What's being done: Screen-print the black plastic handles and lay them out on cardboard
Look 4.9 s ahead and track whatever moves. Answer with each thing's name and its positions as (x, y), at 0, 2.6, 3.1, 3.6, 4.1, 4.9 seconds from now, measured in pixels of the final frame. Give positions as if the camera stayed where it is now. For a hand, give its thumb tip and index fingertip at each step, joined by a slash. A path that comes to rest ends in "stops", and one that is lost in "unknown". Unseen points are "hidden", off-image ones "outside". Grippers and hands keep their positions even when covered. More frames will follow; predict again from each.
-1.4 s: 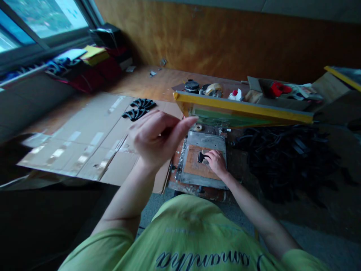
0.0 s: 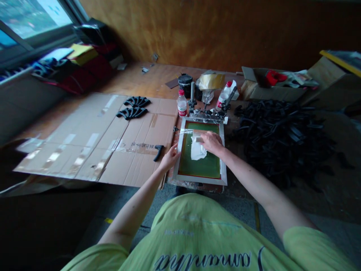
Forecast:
yellow-edged screen printing frame: (201, 152) (228, 102) (228, 102) (207, 148) (200, 150) (200, 151)
clear squeegee block: (199, 138) hidden hidden (204, 122) (199, 140) (200, 133)
black plastic handle: hidden (230, 138) (199, 152) hidden hidden hidden
right hand: (200, 143)/(201, 142) (232, 147)/(228, 140) (200, 152)/(196, 147) (228, 137)/(225, 133) (204, 148)/(202, 149) (202, 137)/(200, 128)

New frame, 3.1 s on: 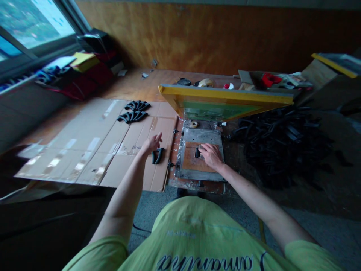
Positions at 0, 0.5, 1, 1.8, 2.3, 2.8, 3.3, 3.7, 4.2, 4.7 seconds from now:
yellow-edged screen printing frame: (223, 104) (207, 148) (200, 151) (200, 151) (223, 102) (207, 147) (199, 152) stops
clear squeegee block: hidden (203, 123) (199, 141) (200, 134) (202, 127) (203, 120) (197, 139) (196, 140) (203, 149) (197, 141)
left hand: (159, 132)/(163, 138) (174, 137)/(179, 137) (181, 155)/(178, 148) (180, 152)/(178, 145) (168, 103)/(179, 103) (173, 133)/(179, 134) (180, 153)/(177, 146) stops
right hand: (200, 153)/(196, 148) (227, 138)/(225, 134) (204, 149)/(202, 150) (202, 138)/(200, 129) (209, 149)/(213, 148) (228, 129)/(227, 129) (201, 144)/(203, 141) (197, 147)/(198, 145) (206, 157)/(204, 159) (199, 150)/(198, 146)

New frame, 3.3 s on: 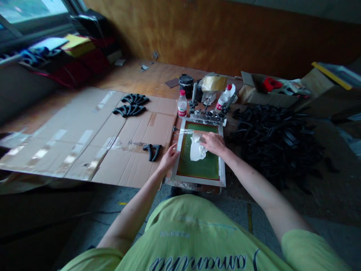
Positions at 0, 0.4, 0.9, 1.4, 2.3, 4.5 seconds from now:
yellow-edged screen printing frame: (200, 152) (199, 152) (199, 152) (200, 152) (231, 107) (231, 107)
clear squeegee block: (199, 139) (198, 140) (204, 150) (198, 141) hidden hidden
black plastic handle: hidden hidden hidden hidden (202, 152) (187, 159)
left hand: (180, 152)/(176, 144) (180, 152)/(178, 145) (180, 152)/(178, 146) (180, 151)/(177, 144) (191, 139)/(192, 148) (191, 162)/(186, 164)
right hand: (201, 144)/(203, 141) (197, 147)/(198, 145) (206, 158)/(203, 160) (199, 150)/(198, 145) (206, 153)/(209, 154) (234, 121)/(235, 120)

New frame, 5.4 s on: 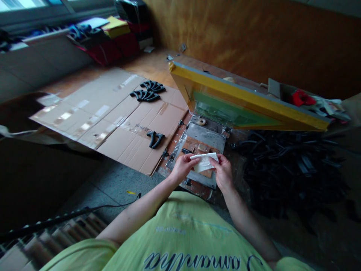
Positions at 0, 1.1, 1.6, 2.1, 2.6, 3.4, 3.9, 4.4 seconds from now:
clear bottle with red cap: (194, 100) (194, 100) (194, 98) (191, 96) (190, 115) (187, 161) stops
folded white tissue: (204, 162) (190, 130) (196, 142) (197, 144) (201, 147) (206, 165) (204, 168) (202, 167)
left hand: (202, 158)/(199, 162) (181, 113)/(188, 127) (195, 105)/(190, 96) (194, 101)/(190, 97) unknown
right hand: (209, 158)/(211, 158) (188, 129)/(189, 131) (196, 138)/(198, 142) (197, 141)/(198, 147) (203, 144)/(200, 148) (208, 162)/(202, 161) (207, 162)/(199, 162) (206, 161)/(197, 162)

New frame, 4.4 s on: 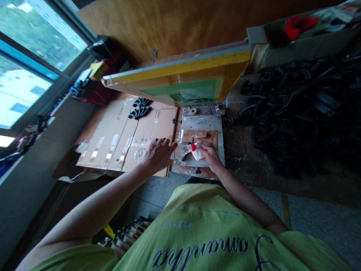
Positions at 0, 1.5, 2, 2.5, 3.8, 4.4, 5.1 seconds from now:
clear bottle with red cap: (182, 151) hidden (176, 89) stops
folded white tissue: (198, 152) (196, 143) (204, 147) (201, 146) (185, 149) (183, 146) (191, 141)
right hand: (197, 145)/(194, 150) (198, 138)/(198, 140) (206, 141)/(206, 144) (202, 141)/(202, 144) (184, 149)/(185, 150) (183, 147)/(185, 149) (186, 138)/(189, 138)

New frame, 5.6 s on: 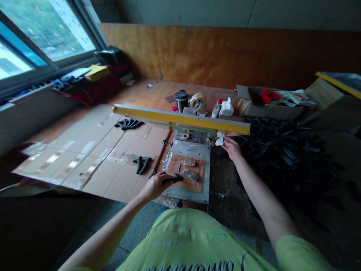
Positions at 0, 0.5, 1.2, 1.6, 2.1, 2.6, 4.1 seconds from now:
yellow-edged screen printing frame: (189, 123) (189, 123) (189, 123) (189, 123) (186, 131) (183, 169) (186, 138)
clear squeegee block: (189, 112) (189, 112) hidden hidden hidden (177, 154) (177, 120)
black plastic handle: (174, 179) (202, 175) (217, 163) (184, 169) hidden hidden (189, 169)
left hand: (172, 181)/(175, 180) (201, 173)/(203, 173) (192, 171)/(195, 169) (152, 147)/(156, 142) (133, 115)/(152, 124) (160, 173)/(161, 162) (137, 126)/(155, 128)
right hand: (222, 139)/(224, 140) (225, 152)/(227, 155) (215, 166)/(214, 159) (184, 168)/(181, 168) (173, 181)/(173, 169) (189, 153)/(192, 141) (204, 155)/(206, 158)

